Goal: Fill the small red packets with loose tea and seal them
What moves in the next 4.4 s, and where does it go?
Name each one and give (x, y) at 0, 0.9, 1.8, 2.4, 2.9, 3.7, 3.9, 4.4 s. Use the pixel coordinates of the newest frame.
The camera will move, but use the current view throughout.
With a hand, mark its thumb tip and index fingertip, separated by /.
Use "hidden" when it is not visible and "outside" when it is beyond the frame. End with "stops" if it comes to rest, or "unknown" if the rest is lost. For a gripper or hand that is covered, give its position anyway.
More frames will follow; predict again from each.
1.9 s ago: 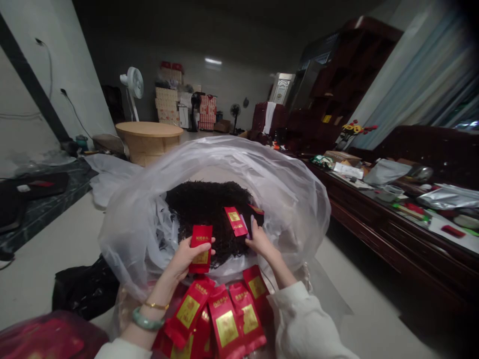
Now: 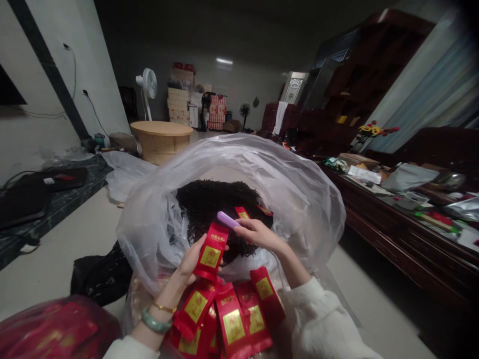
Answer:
red tea packet with gold label: (212, 253) (213, 259) (213, 260) (212, 258) (215, 263) (198, 275) (194, 282) (190, 288)
purple handheld heat sealer: (231, 222) (225, 232) (224, 232) (259, 215) (252, 228) stops
red tea packet with gold label: (242, 214) (242, 214) (242, 214) (242, 214) (242, 214) (244, 219) (243, 218) (220, 228)
left hand: (208, 233)/(224, 242) (211, 235)/(224, 246) (209, 237)/(223, 246) (209, 238)/(225, 250) (211, 241)/(222, 250) (200, 252)/(209, 258) (195, 257)/(198, 252) (194, 244)/(201, 242)
right hand: (231, 229)/(227, 228) (226, 235)/(224, 240) (226, 236)/(226, 242) (257, 219)/(260, 220) (218, 229)/(220, 228) (244, 229)/(246, 221) (250, 232)/(248, 231) (241, 224)/(234, 223)

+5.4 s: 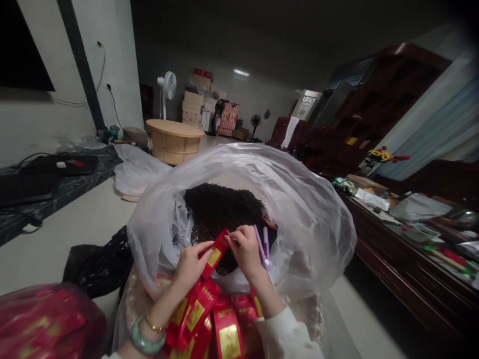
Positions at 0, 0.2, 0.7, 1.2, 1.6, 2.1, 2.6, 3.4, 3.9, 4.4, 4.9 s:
red tea packet with gold label: (214, 255) (214, 256) (221, 247) (223, 252) (220, 250) (219, 250) (204, 243) (198, 242) stops
left hand: (213, 251)/(215, 242) (211, 248)/(215, 240) (212, 248)/(220, 238) (214, 248)/(219, 248) (209, 242)/(217, 236) (208, 257)/(217, 236) (202, 249)/(203, 232) (200, 247)/(196, 234) (200, 248)/(197, 234) (195, 249)/(189, 235) (197, 249)/(190, 236)
right hand: (228, 234)/(227, 239) (225, 240)/(223, 245) (223, 242)/(226, 249) (219, 257)/(211, 255) (222, 248)/(211, 253) (224, 239)/(208, 248) (239, 218)/(227, 216) (195, 220)/(202, 200) (207, 224)/(209, 212) (215, 221)/(214, 215) (221, 260)/(220, 233)

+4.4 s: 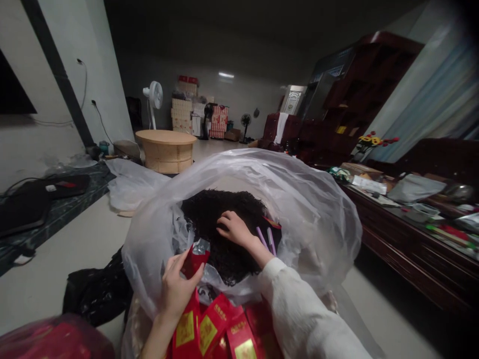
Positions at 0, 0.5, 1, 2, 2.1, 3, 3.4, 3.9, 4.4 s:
red tea packet with gold label: (195, 259) (197, 260) (197, 260) (197, 260) (198, 260) (212, 241) (217, 235) (224, 232) (224, 234)
handful of dark tea leaves: hidden hidden hidden hidden hidden (239, 224) (241, 220) (242, 212) (232, 219)
left hand: (199, 263)/(191, 248) (201, 263)/(192, 249) (202, 264)/(193, 249) (200, 263)/(193, 249) (202, 262)/(194, 248) (216, 244)/(209, 219) (219, 240)/(217, 224) (224, 239)/(222, 222) (225, 240)/(223, 223)
right hand: (217, 229)/(216, 223) (228, 269)/(224, 242) (226, 257)/(226, 240) (213, 242)/(210, 225) (212, 242)/(210, 223) (240, 211)/(238, 212) (256, 210)/(242, 207) (255, 199)/(243, 198) (238, 200)/(224, 209)

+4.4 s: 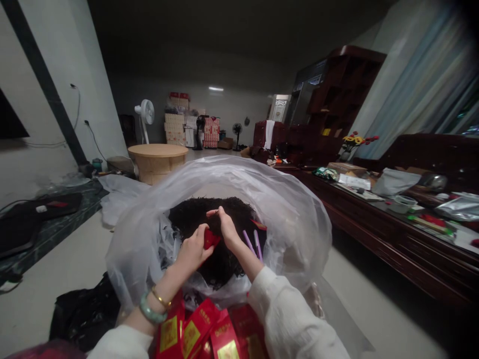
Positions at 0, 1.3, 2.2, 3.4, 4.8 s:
red tea packet with gold label: (210, 239) (207, 240) (205, 242) (205, 248) (202, 253)
left hand: (210, 245)/(208, 229) (207, 247)/(202, 221) (207, 249)/(195, 223) (207, 257)/(200, 240) (210, 256)/(203, 251)
right hand: (219, 205)/(207, 215) (212, 229)/(205, 223) (210, 243)/(209, 237) (206, 246)/(213, 250) (204, 255)/(207, 251)

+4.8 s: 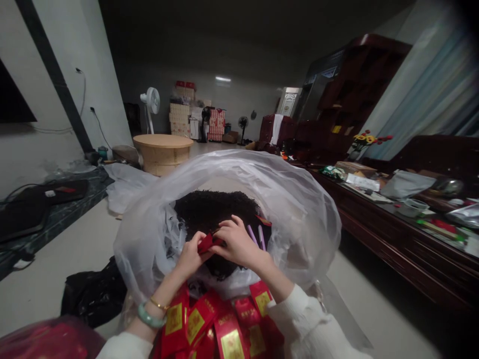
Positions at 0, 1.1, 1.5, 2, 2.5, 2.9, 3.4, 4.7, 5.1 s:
red tea packet with gold label: (207, 244) (199, 252) (203, 243) (197, 233) (191, 232) (199, 241) stops
left hand: (215, 248)/(208, 243) (200, 254)/(194, 249) (199, 242)/(200, 240) (191, 227)/(190, 230) (189, 229)/(187, 232) (201, 240)/(201, 238) (197, 237)/(200, 240) (197, 231)/(204, 231) (195, 231)/(202, 230)
right hand: (209, 247)/(212, 243) (203, 250)/(206, 247) (206, 239)/(207, 238) (215, 271)/(205, 245) (216, 257)/(210, 249) (223, 248)/(218, 242) (221, 232)/(222, 223) (200, 220)/(197, 216) (209, 226)/(201, 213)

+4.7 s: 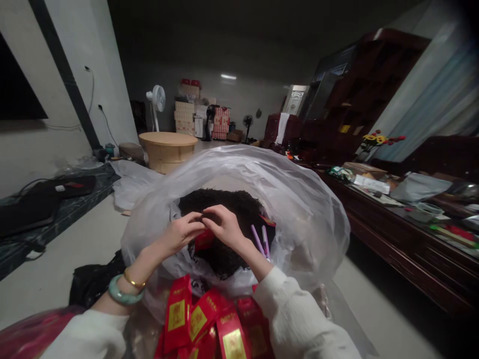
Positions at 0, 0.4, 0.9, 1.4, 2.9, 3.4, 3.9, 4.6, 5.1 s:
red tea packet with gold label: (204, 239) (204, 239) (205, 239) (205, 244) (203, 253) (207, 269) (213, 270) (221, 275) (222, 291)
left hand: (201, 229)/(207, 229) (199, 229)/(205, 229) (202, 234)/(205, 234) (205, 238)/(202, 240) (214, 258)/(210, 247) (210, 248)/(218, 254) (215, 244)/(218, 246) (225, 252)/(226, 253) (227, 258)/(227, 262)
right hand: (204, 219)/(201, 214) (213, 224)/(205, 212) (229, 211)/(223, 209) (204, 244)/(210, 241) (205, 262)/(206, 247) (214, 244)/(213, 236) (222, 244)/(222, 249) (226, 250)/(227, 253) (225, 258)/(228, 262)

